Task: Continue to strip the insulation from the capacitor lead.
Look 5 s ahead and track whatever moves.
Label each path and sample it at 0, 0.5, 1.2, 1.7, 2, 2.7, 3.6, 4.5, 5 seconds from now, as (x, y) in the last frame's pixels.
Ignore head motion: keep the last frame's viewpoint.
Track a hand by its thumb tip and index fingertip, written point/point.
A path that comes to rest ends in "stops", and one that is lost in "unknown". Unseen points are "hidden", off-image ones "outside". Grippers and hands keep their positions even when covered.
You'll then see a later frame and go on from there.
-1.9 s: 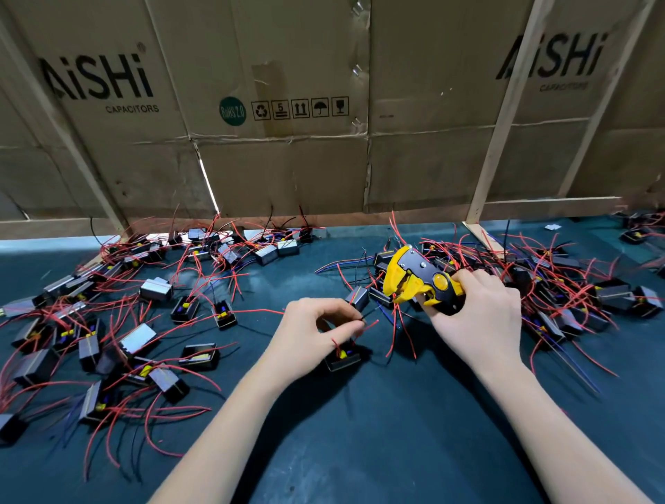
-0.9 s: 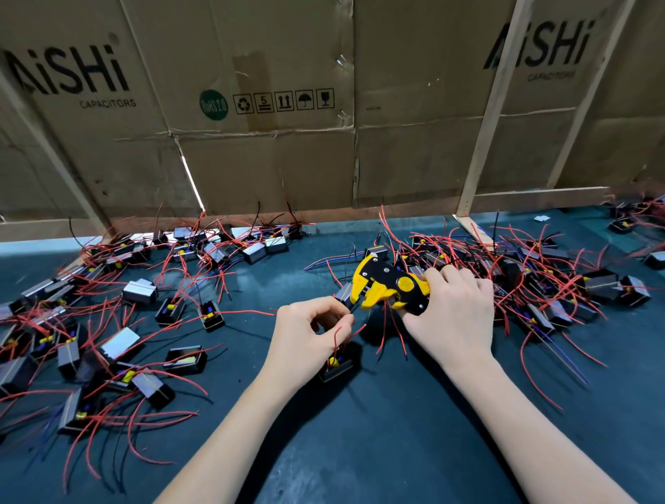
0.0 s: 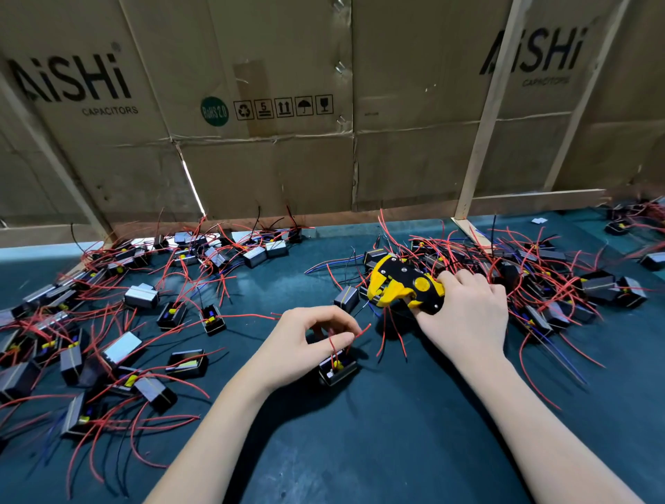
yellow and black wire stripper: (406, 286) (397, 292) (395, 294) (399, 291) (429, 270) (407, 287) (397, 287) (400, 284) (417, 270)
black capacitor with red leads: (337, 369) (329, 371) (331, 371) (333, 372) (378, 339) hidden hidden hidden hidden
black capacitor with red leads: (212, 320) (212, 320) (212, 320) (212, 320) (212, 320) hidden (297, 352) (326, 346) (331, 356)
left hand: (350, 337)/(357, 337) (353, 334)/(344, 353) (353, 332)/(346, 350) (349, 331)/(346, 340) (355, 329)/(359, 285) (211, 317)/(191, 306) (296, 336)/(288, 349) (321, 309)/(319, 310) (338, 309)/(352, 311)
right hand: (417, 309)/(445, 295) (409, 315)/(437, 295) (406, 313)/(430, 305) (408, 312)/(439, 299) (424, 282)/(456, 287) (391, 277)/(386, 329) (391, 271)/(382, 300) (378, 301)/(415, 319) (407, 283)/(440, 301)

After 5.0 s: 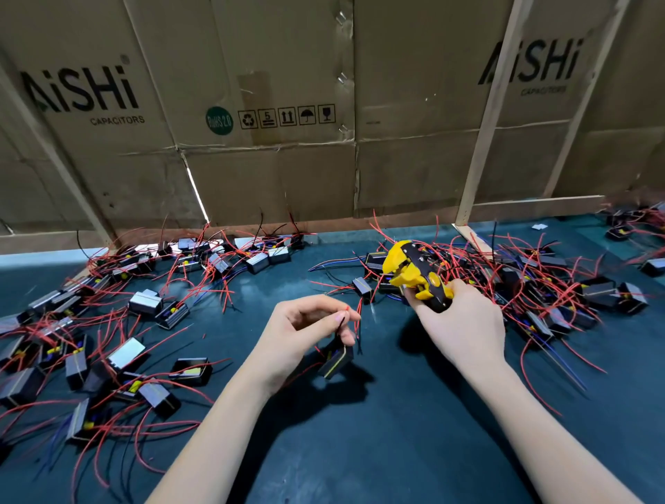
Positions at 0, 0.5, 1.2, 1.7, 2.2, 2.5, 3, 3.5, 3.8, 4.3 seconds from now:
yellow and black wire stripper: (419, 276) (393, 292) (388, 306) (390, 300) (393, 302) (390, 305) (386, 309) (401, 294) (419, 279) (482, 266)
black capacitor with red leads: (335, 362) (345, 369) (343, 378) (336, 378) (337, 368) (336, 369) (336, 369) (324, 358) (378, 322) (378, 321)
black capacitor with red leads: (173, 315) (173, 315) (173, 315) (173, 315) (173, 315) (173, 315) (173, 315) (173, 315) (173, 315) (216, 321)
left hand: (341, 315)/(355, 316) (354, 322)/(360, 333) (358, 333)/(356, 347) (356, 343)/(358, 351) (350, 336)/(347, 335) (348, 334)/(345, 337) (349, 335)/(347, 339) (328, 329)/(327, 327) (351, 329)/(353, 293) (184, 318)/(169, 303)
right hand: (409, 289)/(442, 306) (407, 320)/(441, 303) (404, 331)/(431, 320) (401, 324)/(432, 308) (409, 325)/(436, 304) (405, 324)/(431, 306) (405, 332)/(429, 324) (414, 316)/(440, 302) (424, 299)/(447, 296) (440, 278)/(455, 282)

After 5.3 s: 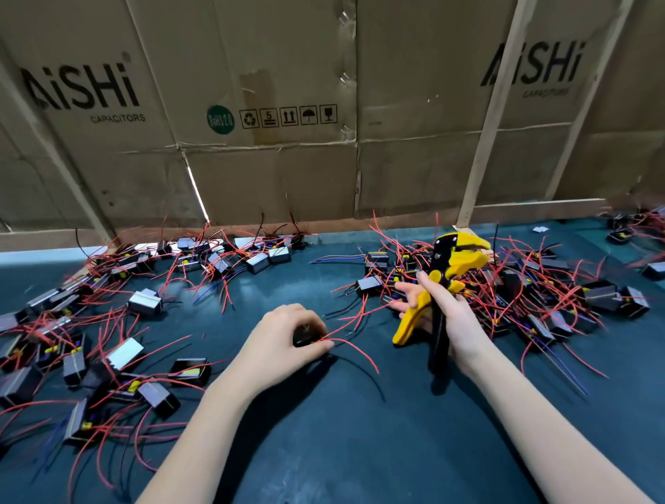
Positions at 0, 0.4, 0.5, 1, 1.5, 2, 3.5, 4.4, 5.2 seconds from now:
yellow and black wire stripper: (442, 283) (423, 289) (421, 287) (423, 286) (398, 296) (389, 303) (375, 309) (381, 310) (415, 284)
black capacitor with red leads: (306, 336) (315, 345) (318, 337) (327, 346) (322, 342) (329, 347) (338, 353) (340, 353) (373, 321)
left hand: (331, 342)/(326, 338) (325, 322)/(326, 329) (321, 311)/(323, 321) (307, 321)/(320, 317) (331, 354)/(331, 344) (334, 336)/(329, 339) (342, 338)/(339, 343) (344, 343)/(342, 344) (360, 350)/(365, 302)
right hand: (415, 277)/(406, 304) (393, 301)/(394, 326) (391, 299)/(398, 327) (395, 298)/(405, 327) (385, 316)/(418, 322) (405, 331)/(438, 311) (399, 337)/(419, 333) (401, 333)/(424, 319) (411, 297)/(441, 307)

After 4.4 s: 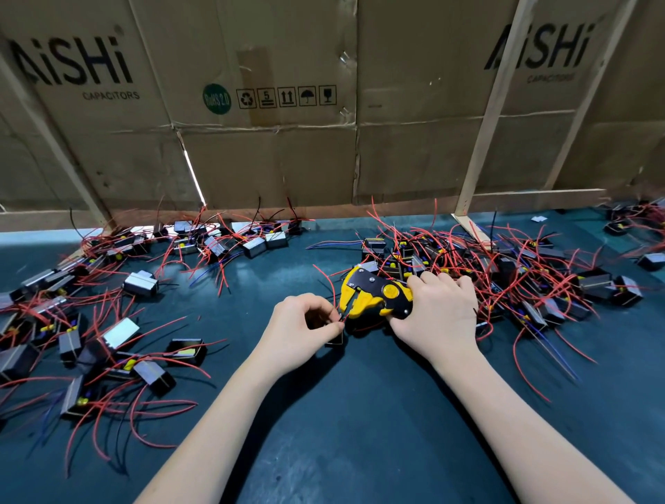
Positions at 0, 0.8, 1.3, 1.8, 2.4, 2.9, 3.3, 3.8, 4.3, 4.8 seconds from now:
yellow and black wire stripper: (376, 295) (410, 269) (397, 288) (426, 275) (392, 292) (398, 284) (392, 283) (379, 291) stops
black capacitor with red leads: (334, 335) (368, 304) hidden hidden hidden hidden hidden hidden hidden hidden
black capacitor with red leads: (140, 285) (140, 285) hidden hidden (189, 297) (305, 325) (312, 339) (335, 347) stops
left hand: (339, 326)/(337, 327) (354, 333)/(361, 286) (181, 280)/(172, 266) (168, 306)/(163, 289) (201, 300)/(188, 285) (329, 336)/(327, 328) (326, 322)/(325, 327) (349, 323)/(355, 335) (347, 324)/(351, 340) (350, 325)/(353, 342)
right hand: (395, 318)/(418, 305) (406, 282)/(436, 293) (378, 284)/(375, 333) (387, 279)/(388, 306) (352, 330)/(355, 326) (399, 300)/(431, 290) (397, 303)/(434, 291) (398, 308)/(428, 287) (398, 312)/(425, 293) (394, 315)/(424, 309)

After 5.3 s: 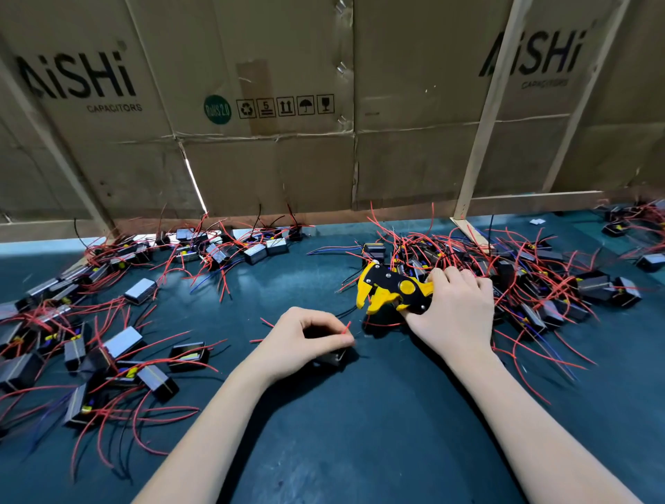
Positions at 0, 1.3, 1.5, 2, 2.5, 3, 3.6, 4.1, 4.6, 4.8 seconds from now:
yellow and black wire stripper: (395, 290) (383, 298) (381, 297) (409, 278) (422, 264) (419, 282) (415, 281) (387, 291) (417, 272) (414, 268)
black capacitor with red leads: (332, 354) (339, 343) (339, 343) (360, 318) hidden hidden hidden hidden hidden hidden
black capacitor with red leads: hidden hidden hidden hidden hidden hidden (297, 318) (279, 320) (324, 330) (327, 332)
left hand: (352, 341)/(350, 346) (347, 323)/(346, 333) (347, 322)/(345, 332) (348, 314)/(349, 300) (169, 288)/(154, 273) (207, 293)/(206, 266) (333, 313)/(333, 300) (295, 312)/(303, 308) (284, 282)/(278, 312) (328, 308)/(312, 320)
right hand: (406, 312)/(436, 292) (399, 314)/(423, 313) (396, 320)/(424, 319) (410, 294)/(442, 290) (394, 280)/(406, 300) (400, 272)/(386, 319) (382, 298)/(386, 321) (368, 319)/(370, 342) (386, 285)/(394, 313) (385, 289)/(398, 305)

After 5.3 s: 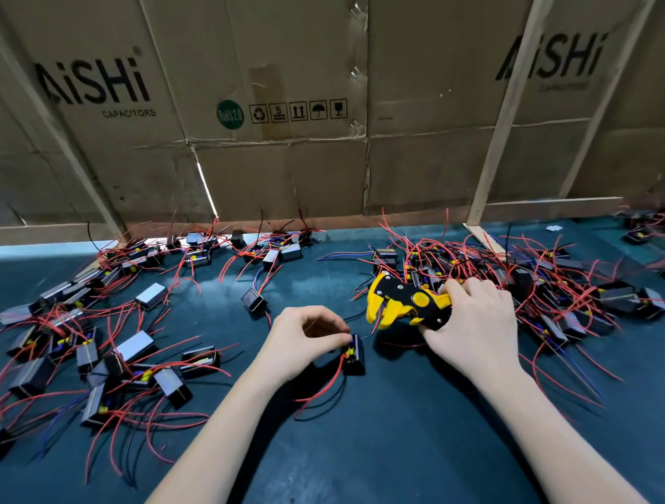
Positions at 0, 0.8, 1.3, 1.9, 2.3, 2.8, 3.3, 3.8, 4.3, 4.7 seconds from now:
yellow and black wire stripper: (408, 302) (389, 308) (390, 308) (392, 314) (389, 313) (389, 317) (393, 310) (412, 294) (386, 316) (398, 310)
black capacitor with red leads: (353, 355) (365, 358) (367, 359) (367, 363) (370, 368) (374, 364) (360, 367) (360, 366) (360, 370) (376, 355)
left hand: (349, 340)/(345, 334) (356, 339)/(354, 344) (358, 334)/(357, 343) (360, 351)/(356, 349) (361, 347)/(358, 353) (365, 348)/(359, 354) (357, 350)/(350, 350) (352, 344)/(355, 338) (348, 356)/(352, 348) (376, 351)/(357, 341)
right hand: (425, 333)/(452, 303) (420, 331)/(443, 309) (421, 337)/(444, 314) (420, 342)/(440, 335) (413, 334)/(438, 317) (419, 343)/(439, 331) (408, 332)/(435, 316) (423, 313)/(451, 296) (409, 326)/(427, 305) (421, 332)/(442, 315)

